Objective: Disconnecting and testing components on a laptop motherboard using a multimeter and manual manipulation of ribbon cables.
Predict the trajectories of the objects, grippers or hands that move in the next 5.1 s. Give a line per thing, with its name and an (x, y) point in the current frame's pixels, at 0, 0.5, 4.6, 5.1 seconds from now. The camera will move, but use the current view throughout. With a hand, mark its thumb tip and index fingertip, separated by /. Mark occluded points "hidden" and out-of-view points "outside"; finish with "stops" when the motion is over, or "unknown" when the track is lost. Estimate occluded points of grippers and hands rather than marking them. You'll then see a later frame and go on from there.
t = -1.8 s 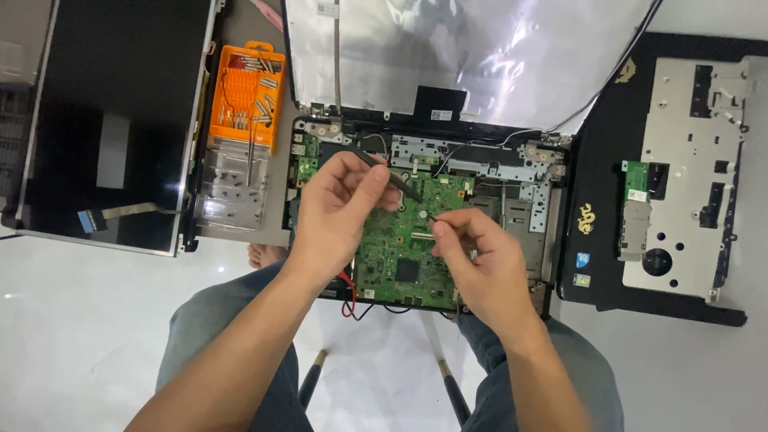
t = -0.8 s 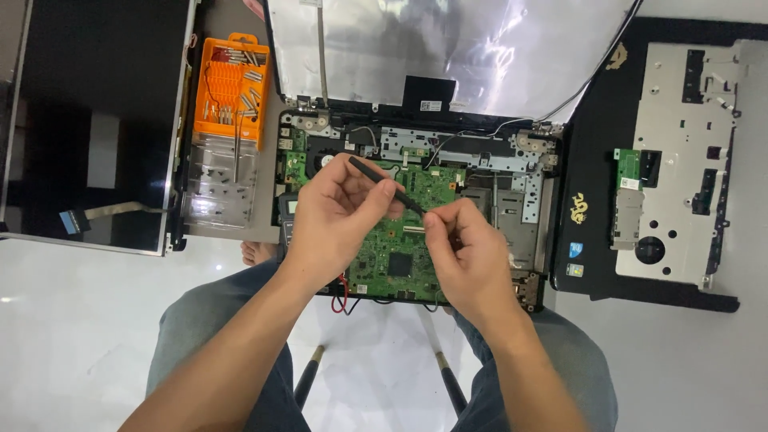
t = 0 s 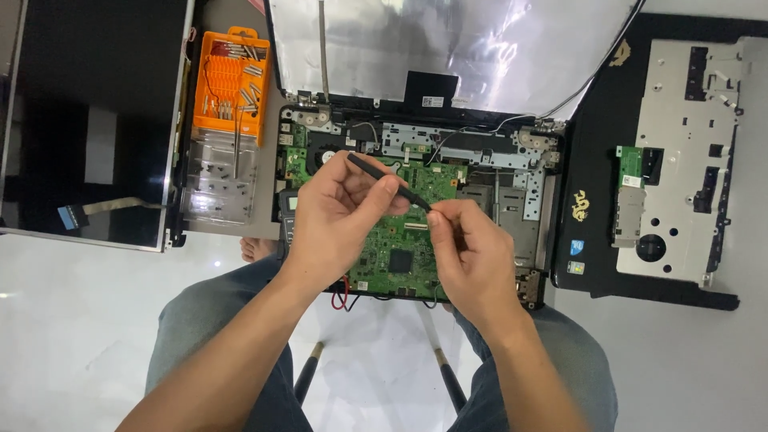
black multimeter lead wire: (379, 299) (379, 299) hidden (280, 301)
left hand: (386, 182)/(389, 177) (393, 185)/(396, 179) (314, 310)/(312, 304) (250, 236)/(244, 233)

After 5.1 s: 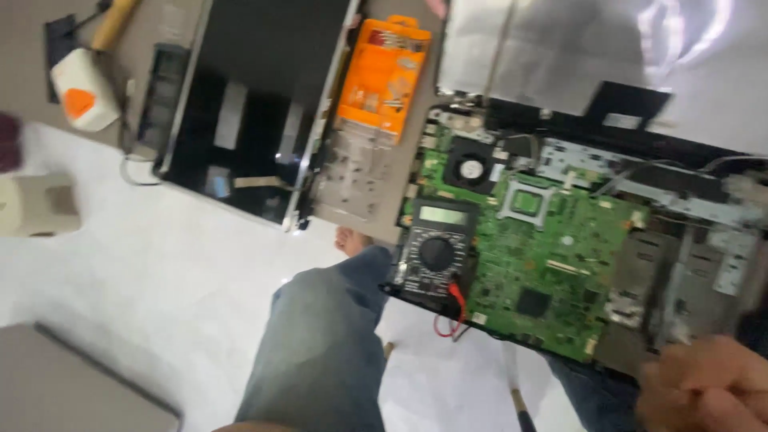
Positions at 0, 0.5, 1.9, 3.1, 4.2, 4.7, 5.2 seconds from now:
black multimeter probe handle: hidden hidden (723, 296) outside (731, 322) (742, 324) (710, 347)
black multimeter lead wire: (462, 332) (550, 349) outside outside outside outside (644, 427)
left hand: (391, 230)/(385, 225) (249, 47)/(278, 76) (709, 252)/(736, 292) outside (757, 312)/(751, 326) (723, 304)/(716, 299) (700, 353)/(715, 345)
right hand: (694, 400)/(661, 405) (747, 374)/(719, 366) outside outside (762, 398)/(767, 331) (764, 384)/(732, 363) outside/(749, 408)

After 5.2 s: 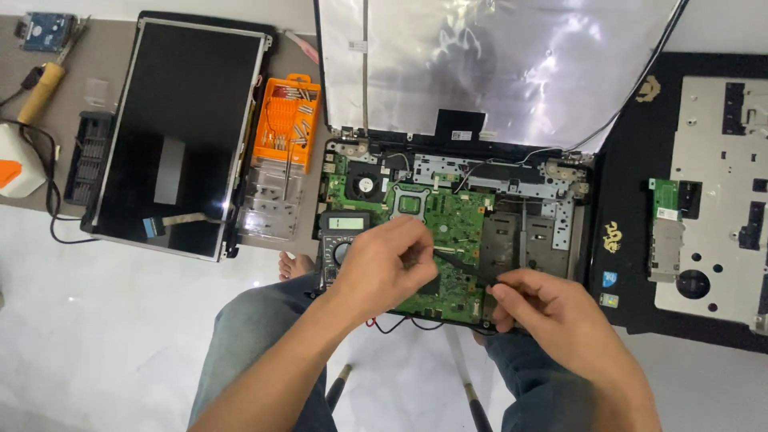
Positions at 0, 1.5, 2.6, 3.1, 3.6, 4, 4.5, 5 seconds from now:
black multimeter probe handle: (462, 268) (465, 285) hidden hidden hidden hidden hidden hidden
left hand: (425, 264)/(425, 254) (428, 269)/(427, 259) (434, 247)/(434, 242) (450, 239)/(457, 228) (455, 251)/(451, 243) (457, 253)/(463, 242) (467, 249)/(470, 248) (468, 246)/(471, 247)
right hand: (500, 297)/(489, 300) (490, 308)/(483, 306) (491, 263)/(475, 279) (498, 261)/(484, 282) (498, 255)/(486, 275) (499, 256)/(489, 276) (492, 260)/(482, 278) (490, 262)/(480, 280)

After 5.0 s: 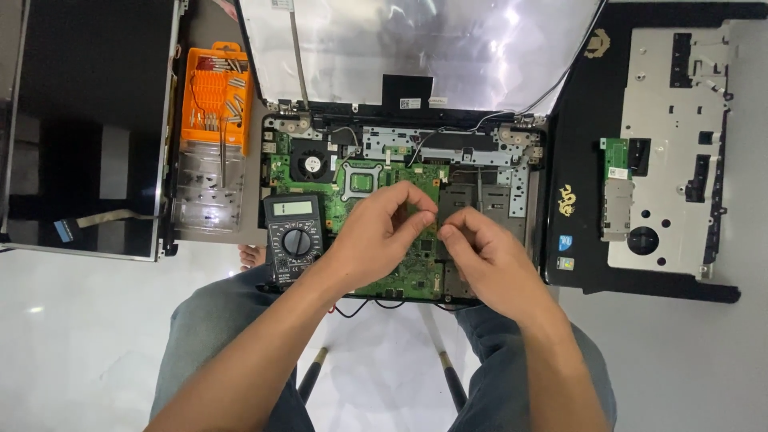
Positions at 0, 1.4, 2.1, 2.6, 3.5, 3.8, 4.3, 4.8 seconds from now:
small metal probe tip: (434, 220) (436, 218) (437, 229) (436, 235) (440, 225) stops
left hand: (425, 215)/(429, 216) (436, 221)/(440, 213) (428, 231)/(433, 229) (428, 237)/(431, 236) (430, 218)/(440, 227) (432, 220)/(441, 223) (436, 228)/(439, 222) (423, 221)/(434, 221)
right hand: (450, 230)/(441, 250) (444, 237)/(440, 252) (444, 241)/(438, 250) (440, 245)/(434, 248) (443, 236)/(442, 237) stops

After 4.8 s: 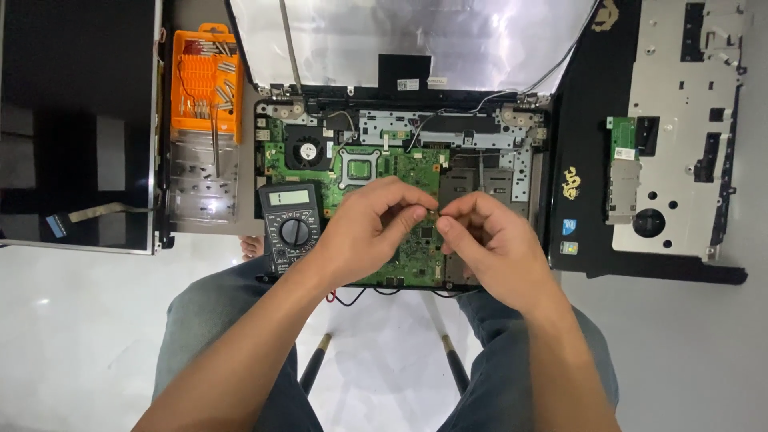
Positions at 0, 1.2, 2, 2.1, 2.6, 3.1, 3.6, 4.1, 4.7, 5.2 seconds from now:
left hand: (420, 206)/(430, 205) (422, 211)/(421, 221) (419, 215)/(417, 223) (420, 216)/(415, 224) (420, 217)/(407, 231) (421, 216)/(416, 225) (423, 221)/(418, 230) (420, 225)/(420, 233) (415, 229)/(426, 202) (422, 229)/(427, 210)
right hand: (443, 222)/(440, 226) (443, 220)/(440, 224) (434, 228)/(438, 225) (431, 231)/(437, 227) (437, 225)/(436, 232) (442, 223)/(439, 230) (445, 218)/(439, 222) (444, 219)/(434, 226) (439, 224)/(436, 224) (437, 230)/(433, 235)

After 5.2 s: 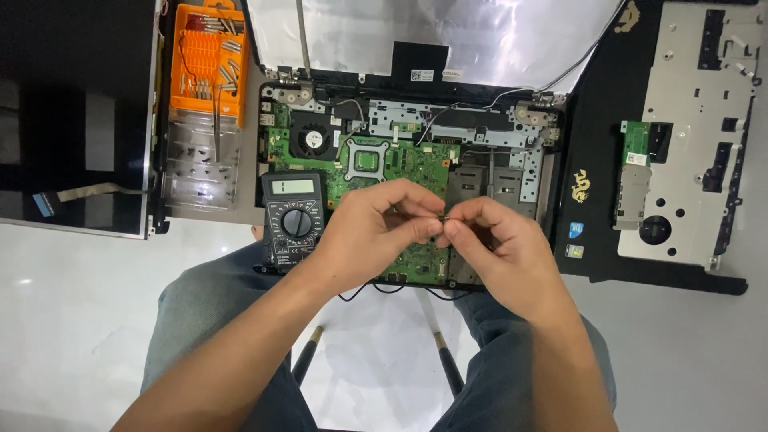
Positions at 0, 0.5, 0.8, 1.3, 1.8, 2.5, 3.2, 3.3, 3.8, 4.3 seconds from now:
black multimeter lead wire: (385, 290) (382, 288) (381, 288) (386, 288) (388, 289) (389, 286) (436, 292) stops
small metal probe tip: (443, 218) (442, 226) (445, 226) (441, 225) (438, 223) (424, 228) (430, 225) stops
left hand: (432, 225)/(438, 207) (434, 222)/(437, 219) (437, 223)/(436, 224) (443, 218)/(437, 231) (425, 226)/(432, 219) (421, 209)/(410, 225) (423, 209)/(425, 251) (421, 206)/(425, 248) (431, 205)/(422, 235) (432, 203)/(418, 218)
right hand: (447, 227)/(442, 233) (440, 238)/(437, 238) (443, 238)/(444, 238) (448, 234)/(447, 235) (452, 233)/(449, 235) (436, 240)/(435, 242) (441, 224)/(438, 224) (443, 226)/(440, 224) (440, 231)/(443, 227) (436, 235)/(441, 223)

